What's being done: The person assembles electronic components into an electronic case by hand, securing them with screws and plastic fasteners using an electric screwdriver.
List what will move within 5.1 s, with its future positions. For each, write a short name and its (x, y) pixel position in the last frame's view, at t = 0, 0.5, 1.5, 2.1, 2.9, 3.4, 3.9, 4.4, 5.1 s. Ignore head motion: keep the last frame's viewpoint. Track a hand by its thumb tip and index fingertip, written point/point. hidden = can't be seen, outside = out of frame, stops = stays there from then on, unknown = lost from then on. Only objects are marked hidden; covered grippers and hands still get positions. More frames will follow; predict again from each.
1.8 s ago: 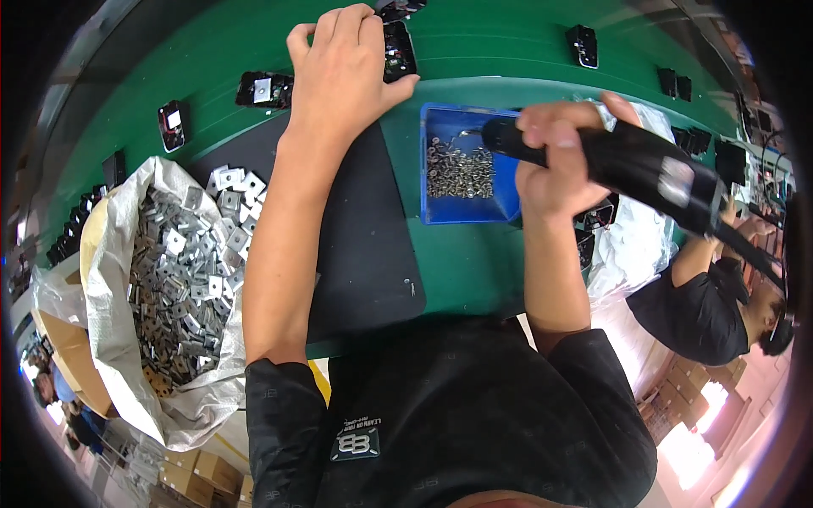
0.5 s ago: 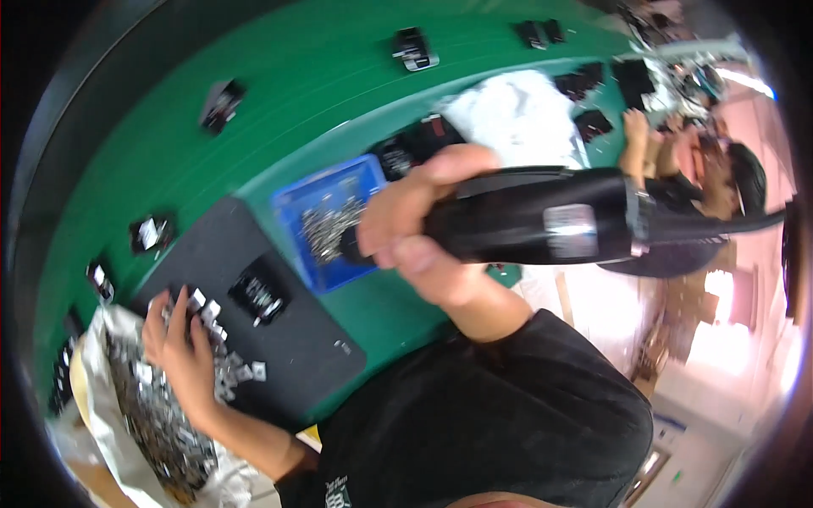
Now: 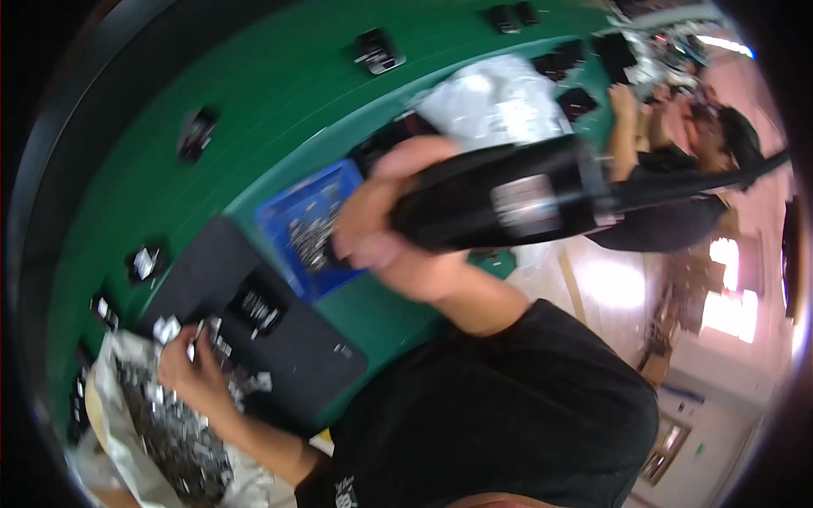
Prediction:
black electric screwdriver: (480, 201) (437, 226) (437, 203) (449, 225) (473, 207) (451, 205) (446, 214) (452, 245) (362, 339)
square metal plate with hole: (197, 335) (255, 307) (261, 294) stops
left hand: (199, 340)/(190, 333) (260, 313)/(247, 311) (249, 332)/(218, 297) (300, 323)/(299, 309) (311, 336)/(307, 331) (299, 337)/(297, 326) (320, 341)/(312, 340) (340, 346)/(326, 327) (336, 347)/(314, 329)
right hand: (357, 253)/(381, 162) (398, 248)/(430, 123) (326, 301)/(325, 199) (344, 331)/(329, 225) (386, 317)/(362, 214) (365, 316)/(336, 216) (390, 337)/(337, 248) (406, 344)/(361, 248) (407, 394)/(372, 315)

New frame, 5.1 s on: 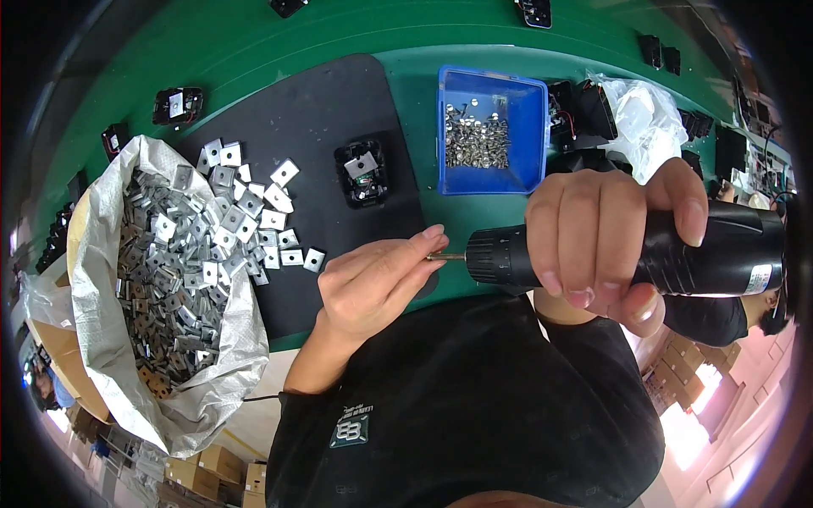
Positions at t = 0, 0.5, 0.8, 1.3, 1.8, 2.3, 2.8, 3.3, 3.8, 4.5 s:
black electric screwdriver: (635, 251) (579, 194) (538, 176) (532, 170) (540, 160) (515, 173) (651, 184) (625, 127) (674, 178) (657, 275)
black electronic case: (362, 174) (369, 180) (375, 179) (374, 178) (378, 176) (376, 175) (374, 130) (360, 62) (348, 5) (348, 5)
black electronic case: (533, 11) (533, 11) (533, 11) (533, 11) (533, 11) (533, 11) (533, 11) (533, 11) (389, 90) (351, 153)
square metal plate with hole: (361, 165) (367, 170) (373, 170) (374, 169) (374, 167) (373, 165) (370, 121) (356, 54) (346, 0) (346, 0)
left hand: (435, 257)/(434, 225) (371, 215)/(352, 142) (380, 213)/(365, 140) (382, 210)/(368, 139) (386, 209)/(365, 138) (386, 208)/(367, 138) (375, 168)/(363, 92) (448, 6)/outside (392, 115)/(399, 23) (448, 219)/(450, 193)
right hand: (636, 326)/(703, 232) (511, 221)/(600, 119) (458, 201)/(526, 109) (441, 192)/(502, 129) (477, 178)/(551, 88) (429, 197)/(488, 137) (588, 176)/(673, 81) (545, 86)/(606, 59) (661, 162)/(713, 127) (678, 344)/(753, 278)

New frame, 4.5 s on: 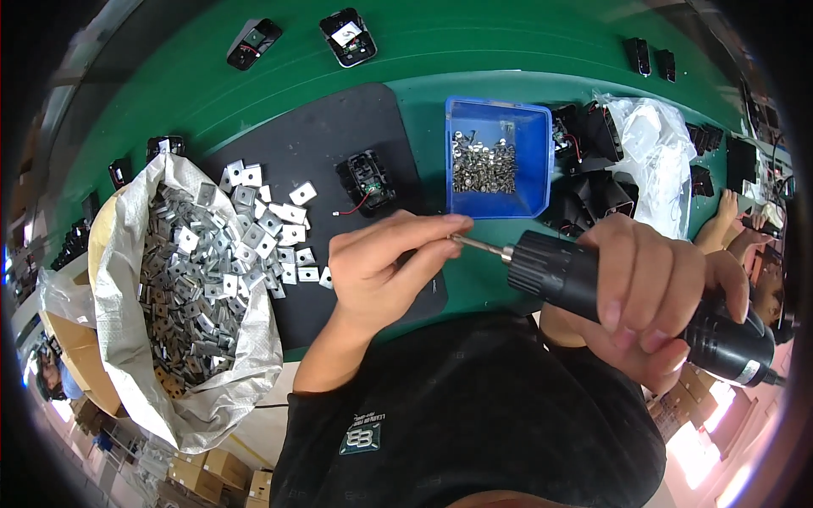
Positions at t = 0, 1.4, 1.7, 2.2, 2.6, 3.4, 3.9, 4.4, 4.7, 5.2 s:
black electric screwdriver: (642, 302) (612, 257) (570, 225) (587, 250) (596, 290) (630, 256) (642, 244) (591, 212) (542, 201) (495, 187)
square metal plate with hole: hidden hidden hidden hidden hidden (351, 274) (366, 177) stops
left hand: (453, 244)/(455, 219) (471, 258)/(481, 239) (409, 217)/(401, 178) unknown
right hand: (660, 369)/(742, 304) (687, 329)/(694, 289) (682, 249)/(717, 173) (660, 281)/(650, 263) (636, 325)/(669, 262) (637, 302)/(698, 194) (622, 295)/(678, 195) (591, 253)/(642, 157) (529, 221)/(601, 124) (463, 192)/(538, 111)

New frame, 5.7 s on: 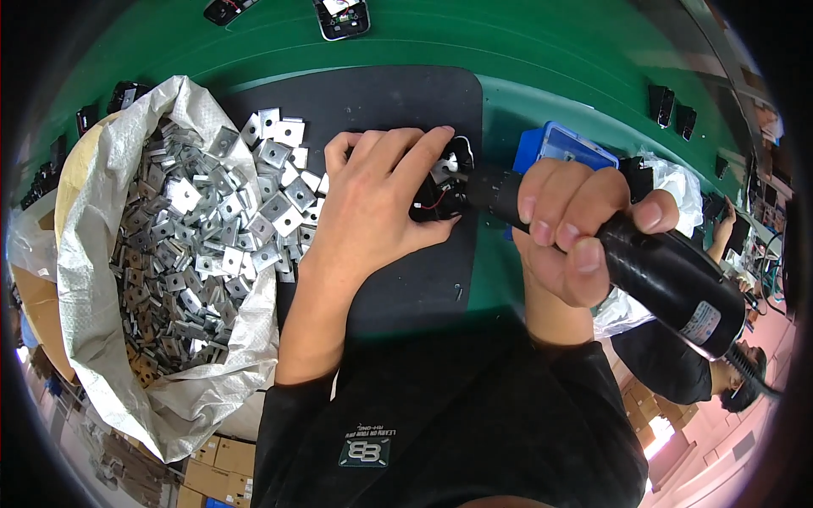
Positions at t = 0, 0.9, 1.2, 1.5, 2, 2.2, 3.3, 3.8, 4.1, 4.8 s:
black electric screwdriver: (614, 250) (636, 300) (641, 319) (641, 316) (642, 312) (635, 281) (626, 284) (700, 304) (673, 262) (686, 286)
black electronic case: (442, 179) (443, 170) (443, 170) (443, 170) (443, 170) (443, 170) (448, 180) (517, 108) (474, 1) outside
black electronic case: (661, 104) (661, 104) (661, 104) (661, 104) (661, 104) (661, 104) (661, 104) (661, 104) (661, 104) (650, 70)
square metal plate with hole: (443, 168) (442, 172) (442, 172) (442, 172) (442, 172) (442, 172) (455, 168) (522, 96) outside outside
left hand: (443, 215)/(450, 138) (447, 236)/(453, 142) (453, 230)/(459, 188) (452, 228)/(455, 207) (450, 236)/(453, 205) (431, 223)/(441, 139) (437, 210)/(449, 145) (486, 141)/(508, 57) (452, 19)/outside (629, 78)/(635, 33)
right hand: (576, 250)/(659, 214) (614, 327)/(718, 277) (644, 382)/(729, 316) (640, 378)/(728, 313) (646, 375)/(728, 316) (625, 327)/(709, 265) (541, 256)/(616, 234) (693, 313)/(747, 291) (623, 211)/(693, 206) (653, 246)/(704, 243)

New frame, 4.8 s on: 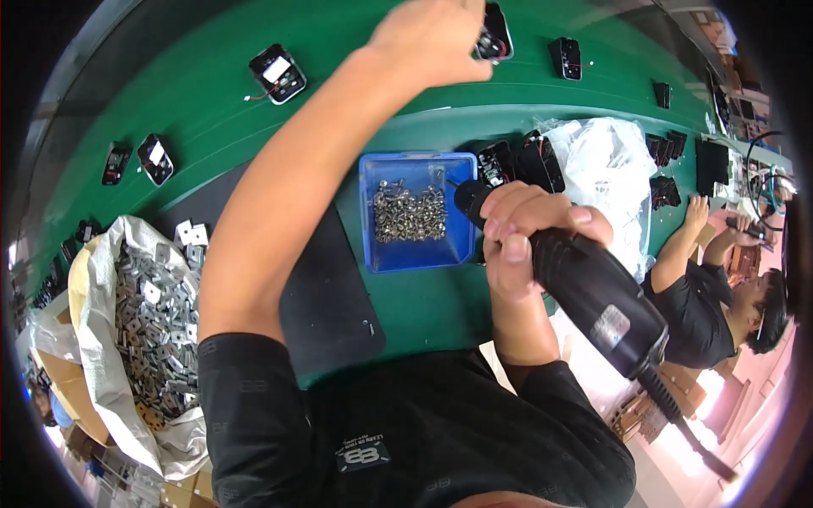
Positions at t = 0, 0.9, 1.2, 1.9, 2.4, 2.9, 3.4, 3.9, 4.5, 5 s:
black electric screwdriver: (569, 273) (567, 252) (568, 297) (545, 306) (507, 342) (493, 364) (482, 363) (468, 348) (426, 310) (402, 327)
black electronic case: (493, 33) (320, 269) stops
square metal plate with hole: hidden (257, 279) (259, 280) (325, 261) (318, 263) (310, 265) (310, 265) (310, 265) (318, 262) (317, 260)
left hand: (476, 55)/(467, 3) (259, 300)/(243, 283) (265, 291)/(255, 274) (325, 266)/(312, 265) (353, 294)/(328, 251) (375, 300)/(360, 290) (367, 302)/(353, 288) (358, 310)/(315, 243) (347, 286)/(328, 230) (348, 284)/(332, 230)
right hand: (501, 239)/(585, 207) (558, 250)/(633, 186) (585, 318)/(654, 248) (554, 342)/(637, 249) (515, 400)/(604, 317) (507, 431)/(590, 372) (490, 428)/(573, 368) (469, 400)/(546, 335) (374, 311)/(411, 264) (340, 326)/(377, 297)

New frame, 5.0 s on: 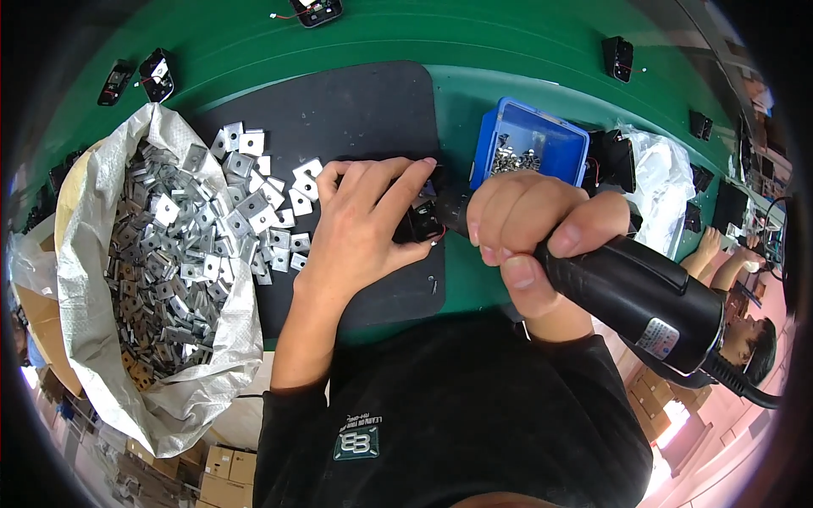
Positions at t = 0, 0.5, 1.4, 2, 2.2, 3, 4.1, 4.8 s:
black electric screwdriver: (597, 273) (685, 228) (693, 296) (692, 278) (679, 290) (688, 316) (693, 329) (693, 345)
black electronic case: (420, 210) (457, 49) outside stops
black electronic case: (617, 58) (617, 58) (610, 59) (385, 208) (435, 200) stops
square metal plate with hole: (423, 194) (445, 37) outside stops
left hand: (423, 233)/(431, 167) (438, 88)/(442, 4) (594, 72)/(609, 37) (364, 228)/(357, 152) (395, 246)/(383, 167) (431, 260)/(433, 249) (413, 254)/(421, 232) (443, 265)/(452, 227)
right hand: (502, 270)/(570, 239) (656, 195)/(710, 169) (654, 278)/(716, 269) (641, 247)/(698, 228) (624, 278)/(684, 239) (639, 340)/(684, 272) (630, 355)/(698, 301) (685, 403)/(751, 352)

